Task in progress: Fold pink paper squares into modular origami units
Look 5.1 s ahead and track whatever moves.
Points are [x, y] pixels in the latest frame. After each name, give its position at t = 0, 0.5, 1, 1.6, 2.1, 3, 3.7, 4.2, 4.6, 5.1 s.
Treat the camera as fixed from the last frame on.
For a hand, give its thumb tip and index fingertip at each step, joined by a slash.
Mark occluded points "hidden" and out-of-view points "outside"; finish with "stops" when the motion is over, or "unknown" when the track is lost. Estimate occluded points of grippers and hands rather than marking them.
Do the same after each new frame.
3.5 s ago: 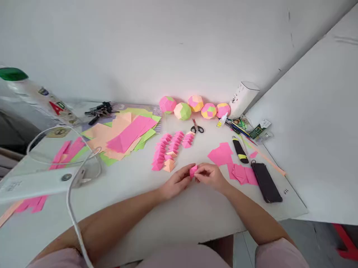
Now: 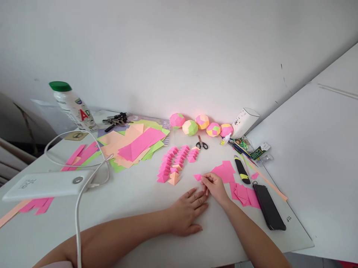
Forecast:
folded pink origami unit: [198, 177] [191, 162] stops
pink paper square: [220, 173] [220, 173] [220, 173] [219, 171] [220, 172] [220, 173] [202, 191] [201, 184] stops
left hand: [202, 230]/[210, 206] [202, 238]/[211, 205] [201, 239]/[211, 207] [198, 232]/[212, 208] [199, 232]/[212, 208] [198, 230]/[211, 210] [199, 186]/[199, 189] [196, 181]/[196, 189] [198, 187]/[198, 189] [198, 187]/[198, 192]
right hand: [202, 177]/[202, 179] [192, 162]/[192, 163] [196, 166]/[195, 163] [214, 176]/[217, 168] [214, 177]/[217, 170] [216, 176]/[216, 173] [193, 198]/[196, 201] [200, 185]/[201, 188] [199, 188]/[200, 192] [200, 186]/[201, 188]

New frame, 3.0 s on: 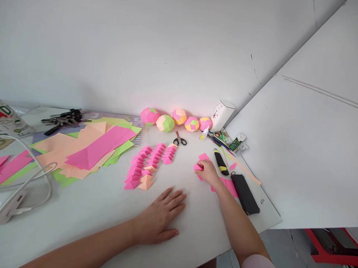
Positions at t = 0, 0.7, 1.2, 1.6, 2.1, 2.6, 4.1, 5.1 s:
pink paper square: [199, 168] [172, 192] [172, 185] stops
left hand: [175, 232]/[189, 208] [173, 186]/[175, 189] [170, 181]/[171, 189] [172, 187]/[174, 188] [173, 187]/[174, 192] [172, 187]/[173, 192] [172, 186]/[171, 193] [174, 188]/[172, 194]
right hand: [196, 171]/[196, 167] [166, 200]/[171, 203] [176, 184]/[177, 187] [174, 187]/[176, 192] [175, 185]/[177, 187] [174, 185]/[175, 185] [175, 185]/[176, 189] [175, 185]/[181, 194]

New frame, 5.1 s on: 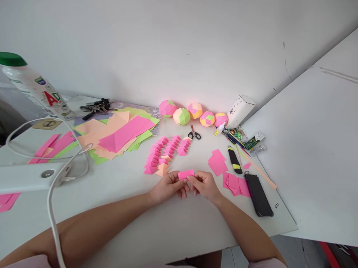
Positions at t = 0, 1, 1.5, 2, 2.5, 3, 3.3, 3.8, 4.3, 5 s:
left hand: [189, 179]/[186, 185] [189, 179]/[186, 185] [189, 178]/[187, 186] [188, 178]/[183, 183] [183, 170]/[185, 175] [185, 175]/[185, 174] [187, 176]/[187, 176] [184, 169]/[183, 177] [184, 169]/[184, 177] [189, 178]/[189, 180]
right hand: [190, 177]/[194, 186] [192, 183]/[193, 184] [187, 181]/[187, 182] [194, 179]/[193, 180] [190, 178]/[191, 184] [193, 178]/[188, 181] [195, 178]/[188, 179] [187, 184]/[185, 186] [186, 187]/[184, 180] [190, 177]/[190, 183]

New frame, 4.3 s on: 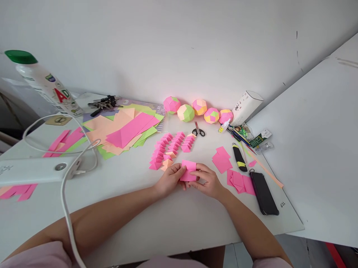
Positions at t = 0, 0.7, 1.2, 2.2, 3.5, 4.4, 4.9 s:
left hand: [189, 165]/[189, 174] [193, 174]/[193, 176] [194, 176]/[193, 177] [192, 173]/[193, 179] [194, 176]/[192, 188] [193, 176]/[187, 188] [193, 176]/[189, 184]
right hand: [191, 183]/[189, 177] [195, 174]/[195, 179] [195, 174]/[196, 180] [195, 172]/[199, 168] [193, 174]/[197, 181] [199, 177]/[200, 178] [195, 180]/[193, 172]

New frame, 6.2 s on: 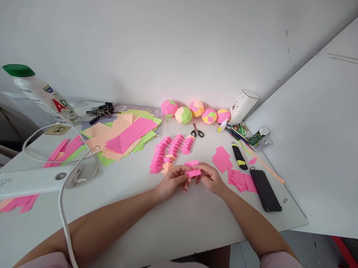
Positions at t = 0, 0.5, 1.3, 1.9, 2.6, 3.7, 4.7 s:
pink paper square: [193, 170] [193, 171] [196, 178] [192, 181] [192, 181] [192, 178] [193, 180]
left hand: [190, 175]/[191, 171] [187, 173]/[191, 175] [191, 176]/[185, 184] [192, 171]/[189, 177] [190, 175]/[193, 174] [192, 178]/[196, 174] [192, 179]/[198, 177]
right hand: [200, 177]/[192, 170] [196, 173]/[197, 174] [196, 172]/[202, 178] [193, 175]/[196, 178] stops

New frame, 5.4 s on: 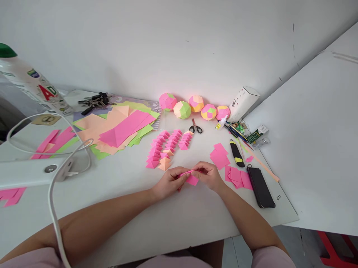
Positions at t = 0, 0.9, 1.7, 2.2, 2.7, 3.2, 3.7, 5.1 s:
left hand: [189, 174]/[195, 175] [190, 173]/[191, 176] [190, 173]/[190, 170] [190, 172]/[189, 171] [189, 171]/[187, 174] [188, 171]/[184, 174] [189, 172]/[186, 174] [185, 166]/[182, 170]

